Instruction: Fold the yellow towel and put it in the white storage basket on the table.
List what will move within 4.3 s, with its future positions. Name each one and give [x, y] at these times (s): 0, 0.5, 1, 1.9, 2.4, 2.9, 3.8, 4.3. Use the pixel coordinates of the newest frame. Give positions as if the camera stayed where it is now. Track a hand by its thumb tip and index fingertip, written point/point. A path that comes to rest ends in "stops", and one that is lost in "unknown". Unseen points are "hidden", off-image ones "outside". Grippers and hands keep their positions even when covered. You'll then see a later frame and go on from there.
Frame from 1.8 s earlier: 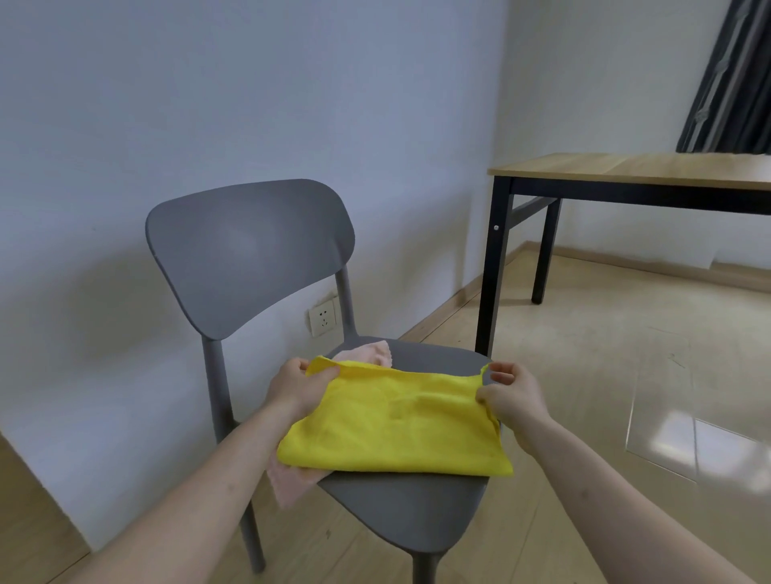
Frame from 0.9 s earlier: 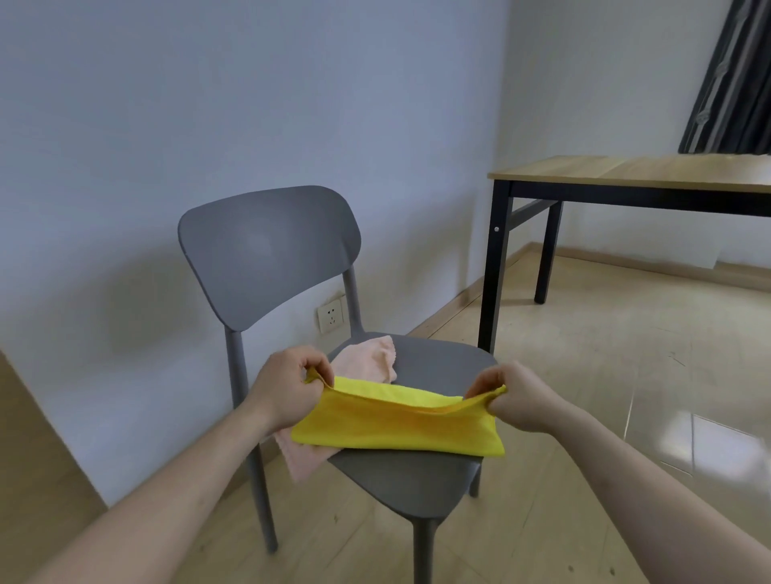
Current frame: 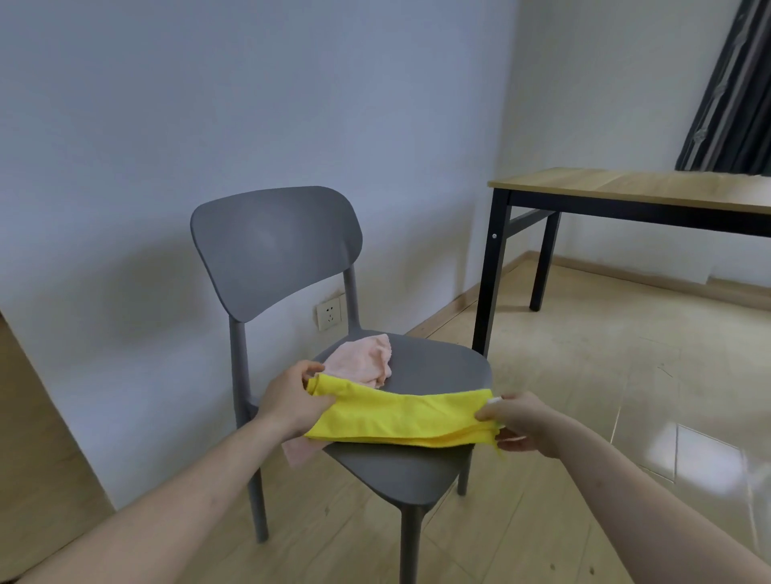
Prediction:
yellow towel: [404, 418] [399, 420] [379, 423] [418, 399] [414, 400] [663, 23] outside outside
left hand: [334, 396]/[324, 368] [364, 404]/[362, 402] [371, 407]/[365, 403] [405, 383]/[399, 367] [394, 395]/[391, 372] outside/[598, 13] outside outside
right hand: [473, 416]/[486, 407] [418, 373]/[428, 381] [402, 413]/[394, 400] [438, 379]/[446, 358] [428, 394]/[431, 364] [675, 32]/[660, 63] outside outside

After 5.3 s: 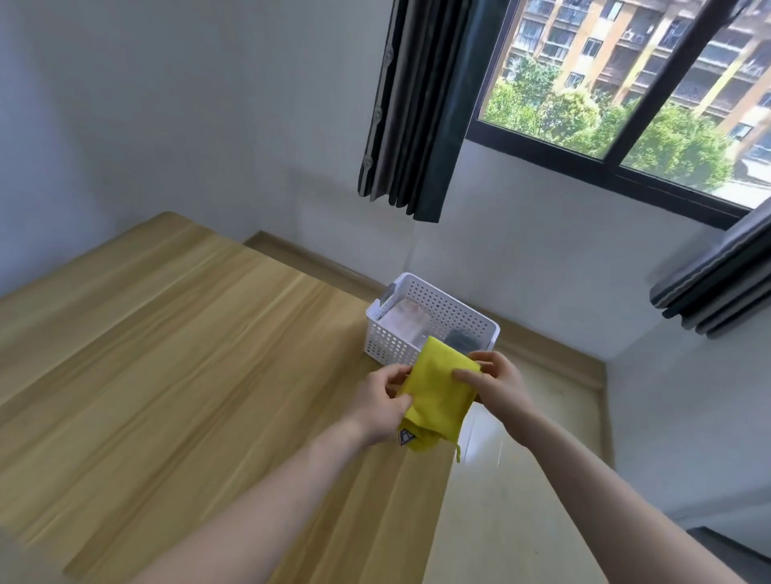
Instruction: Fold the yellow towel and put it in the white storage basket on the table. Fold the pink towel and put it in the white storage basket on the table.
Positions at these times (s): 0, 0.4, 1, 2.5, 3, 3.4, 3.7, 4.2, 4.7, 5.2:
yellow towel: [437, 393] [471, 325] [462, 347] hidden hidden hidden hidden hidden hidden hidden
left hand: [408, 397]/[416, 373] [451, 328]/[452, 315] [446, 346]/[448, 334] unknown
right hand: [447, 371]/[463, 359] [483, 306]/[482, 298] [481, 327]/[472, 323] outside unknown

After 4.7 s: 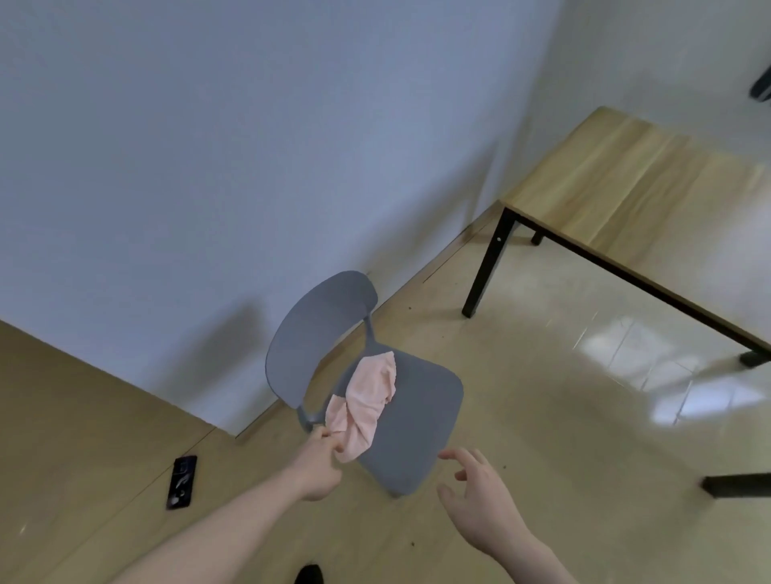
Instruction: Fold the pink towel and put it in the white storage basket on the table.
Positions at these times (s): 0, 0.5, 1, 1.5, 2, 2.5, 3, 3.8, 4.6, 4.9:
pink towel: [363, 405] [373, 402] [401, 392] [411, 407] [398, 423] [395, 441] [419, 411] [392, 462] [399, 426] [399, 418]
left hand: [329, 472]/[343, 452] [363, 422]/[369, 416] [387, 410]/[399, 403] [385, 403]/[383, 404] [400, 425]/[391, 431] [342, 409]/[335, 423] [334, 387]/[331, 393] [345, 475]/[331, 477] [336, 409]/[338, 423] [337, 403]/[342, 409]
right hand: [441, 488]/[437, 457] [398, 436]/[397, 418] [417, 413]/[413, 412] [443, 407]/[436, 409] [392, 440]/[402, 431] [455, 445]/[452, 467] [496, 426]/[478, 409] [453, 497]/[433, 493] [457, 417]/[458, 414] [456, 409]/[458, 408]

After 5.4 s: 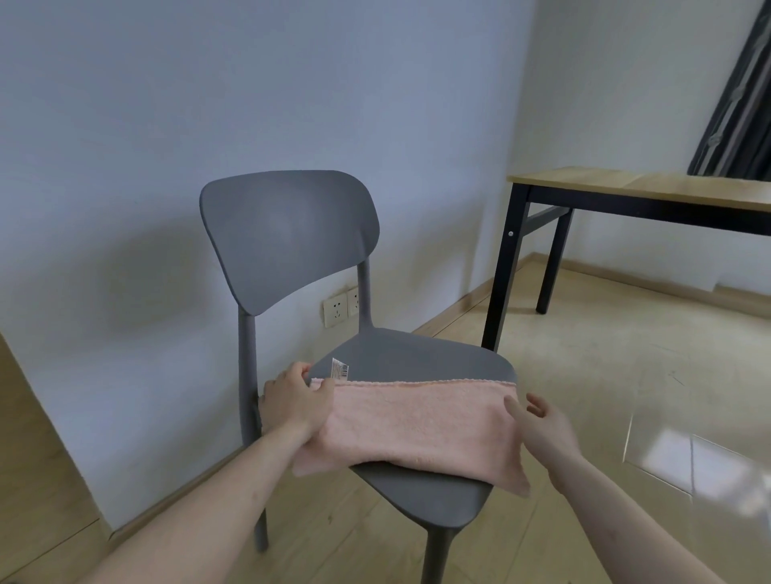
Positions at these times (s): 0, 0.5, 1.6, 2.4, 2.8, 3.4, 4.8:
pink towel: [416, 427] [420, 431] [425, 434] [434, 426] [464, 415] [434, 415] [451, 400]
left hand: [325, 375]/[311, 366] [324, 389]/[333, 389] [308, 412]/[330, 416] [463, 494]/[457, 422] [420, 455]/[415, 414] [374, 391]/[375, 398] [412, 406]/[405, 406]
right hand: [508, 394]/[527, 392] [520, 444]/[509, 423] [534, 453]/[525, 455] [519, 435]/[523, 435] [526, 369]/[529, 357] [403, 430]/[394, 429] [480, 391]/[479, 384]

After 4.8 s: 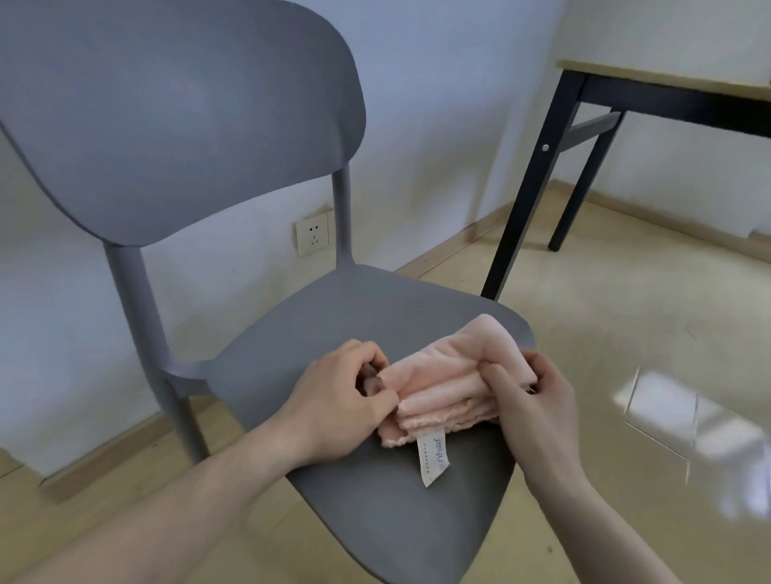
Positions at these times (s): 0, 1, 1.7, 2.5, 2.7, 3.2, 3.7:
pink towel: [448, 383] hidden hidden outside outside outside outside

